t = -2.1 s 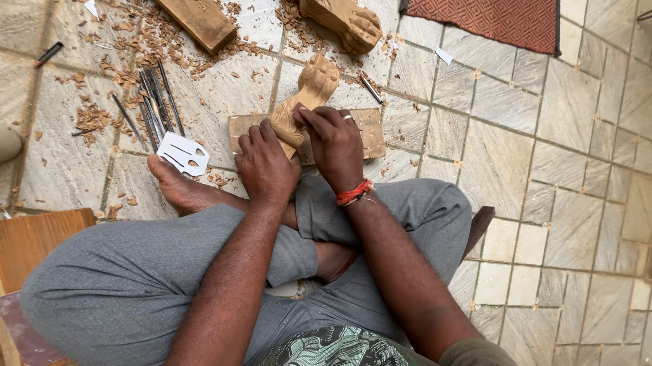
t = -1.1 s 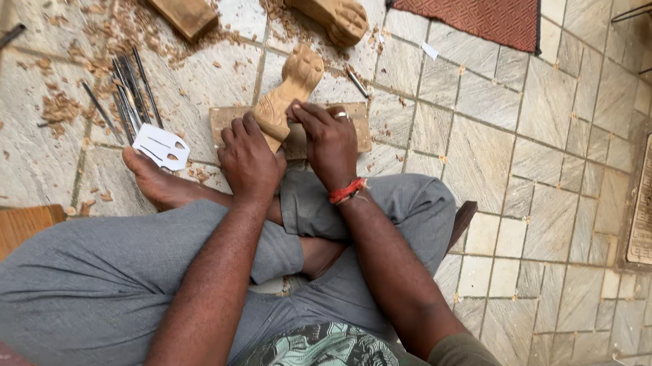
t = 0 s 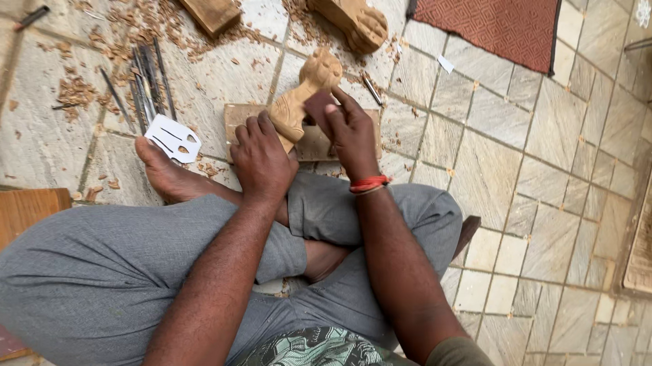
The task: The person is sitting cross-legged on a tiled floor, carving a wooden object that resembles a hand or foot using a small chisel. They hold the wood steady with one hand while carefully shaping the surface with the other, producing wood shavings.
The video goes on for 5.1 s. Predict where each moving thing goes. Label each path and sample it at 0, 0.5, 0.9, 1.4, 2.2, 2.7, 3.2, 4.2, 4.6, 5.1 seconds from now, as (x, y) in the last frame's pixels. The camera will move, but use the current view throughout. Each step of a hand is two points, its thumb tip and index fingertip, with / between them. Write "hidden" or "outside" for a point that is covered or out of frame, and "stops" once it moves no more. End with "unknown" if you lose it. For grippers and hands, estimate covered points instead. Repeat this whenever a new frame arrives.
carved wooden paw leg: (296, 103) (295, 100) (292, 105) (289, 109) (284, 108) (279, 118) (281, 122) (284, 115) (279, 120) (286, 108)
dark brown sandpaper piece: (319, 108) (303, 107) (298, 101) (296, 124) (284, 119) (280, 98) (277, 98) (283, 109) (281, 101) (283, 118)
left hand: (290, 153)/(260, 116) (293, 150)/(260, 112) (288, 153)/(257, 117) (291, 162)/(254, 122) (287, 164)/(254, 129) (293, 172)/(255, 130) (299, 173)/(253, 130) (297, 175)/(255, 131) (295, 167)/(255, 132) (290, 162)/(256, 132)
right hand: (326, 104)/(326, 86) (298, 111)/(307, 97) (299, 111)/(308, 99) (299, 131)/(302, 113) (285, 126)/(286, 106) (277, 117)/(273, 100) (277, 120)/(269, 105) (284, 126)/(277, 114) (281, 123)/(277, 105) (284, 132)/(281, 114)

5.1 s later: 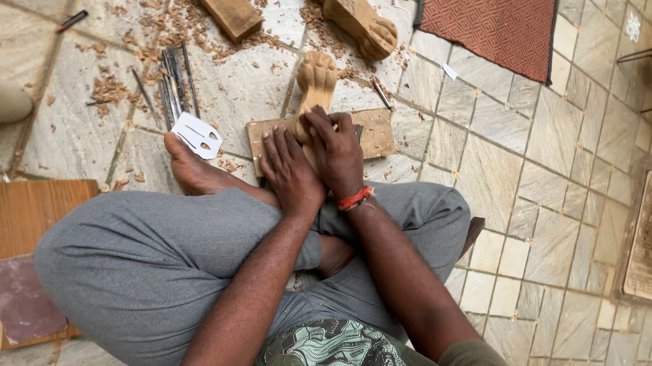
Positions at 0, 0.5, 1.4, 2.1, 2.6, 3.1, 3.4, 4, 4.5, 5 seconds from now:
carved wooden paw leg: (311, 108) (309, 105) (311, 100) (315, 79) (319, 78) (306, 115) (286, 100) (263, 130) (272, 126) (276, 130)
dark brown sandpaper piece: (311, 115) (310, 117) hidden (283, 104) (299, 99) (376, 106) (384, 109) (334, 157) (290, 147) (304, 148)
left hand: (312, 160)/(282, 129) (309, 157)/(281, 125) (317, 156)/(282, 126) (326, 156)/(286, 123) (324, 164)/(287, 127) (307, 176)/(276, 127) (244, 152)/(248, 106) (237, 136)/(248, 81) (257, 119)/(273, 95) (257, 125)/(273, 95)
right hand: (310, 128)/(309, 111) (303, 133)/(304, 113) (307, 142)/(292, 121) (298, 138)/(280, 113) (307, 130)/(298, 99) (371, 116)/(389, 90) (383, 114)/(387, 102) (338, 161)/(341, 145) (292, 147)/(289, 145) (307, 151)/(304, 142)

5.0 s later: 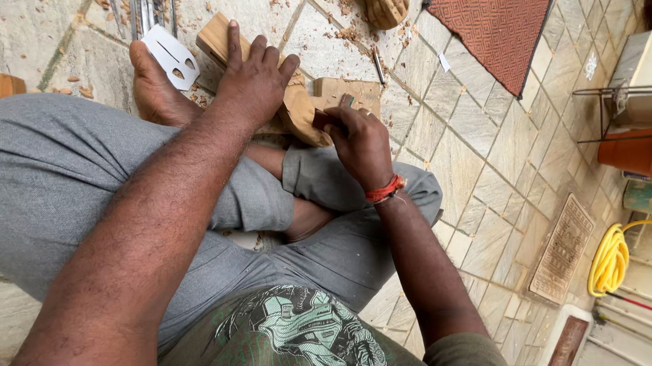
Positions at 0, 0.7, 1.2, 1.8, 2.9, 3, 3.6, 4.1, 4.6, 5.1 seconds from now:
carved wooden paw leg: (285, 94) (285, 96) (286, 97) (287, 95) (284, 89) (281, 92) (280, 88) (281, 81) (292, 81) (293, 91)
dark brown sandpaper piece: (323, 120) (344, 114) (359, 112) (345, 102) (331, 99) (340, 107) (364, 109) (377, 95) (370, 88) (362, 93)
left hand: (266, 84)/(291, 55) (269, 84)/(292, 58) (269, 83)/(290, 59) (273, 84)/(296, 59) (261, 80)/(292, 54) (259, 79)/(290, 54) (257, 80)/(287, 53) (258, 81)/(283, 51) (280, 106)/(283, 54) (285, 116)/(289, 74)
right hand: (325, 124)/(325, 113) (344, 112)/(341, 106) (357, 120)/(361, 103) (340, 112)/(350, 98) (326, 112)/(342, 91) (330, 115)/(345, 96) (352, 117)/(368, 104) (380, 98)/(379, 91) (379, 92)/(378, 82) (366, 99)/(371, 89)

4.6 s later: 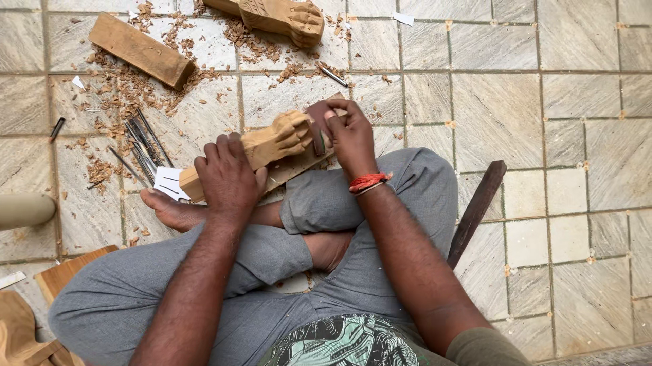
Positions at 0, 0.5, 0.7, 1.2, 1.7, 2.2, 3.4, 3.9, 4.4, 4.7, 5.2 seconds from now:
carved wooden paw leg: (255, 150) (263, 155) (262, 154) (262, 156) (262, 154) (263, 149) (269, 148) (269, 148) (268, 150) (263, 154) (251, 152)
dark brown sandpaper piece: (320, 113) (312, 123) (311, 122) (308, 122) (308, 122) (307, 130) (315, 139) (318, 130) (324, 128) (293, 165) (272, 183)
left hand: (260, 172)/(232, 139) (270, 176)/(249, 147) (269, 176)/(248, 146) (267, 176)/(247, 146) (269, 177)/(247, 146) (268, 174)/(248, 145) (286, 165)/(253, 138) (287, 164)/(255, 140) (280, 166)/(263, 135) (267, 166)/(262, 122) (221, 128)/(186, 131)
right hand: (327, 112)/(326, 102) (316, 127)/(320, 114) (316, 127)/(317, 115) (309, 124)/(312, 115) (307, 123)/(312, 119) (308, 129)/(314, 122) (318, 137)/(323, 125) (316, 139)/(329, 115) (320, 135)/(325, 116) (298, 172)/(291, 156) (291, 189)/(265, 181)

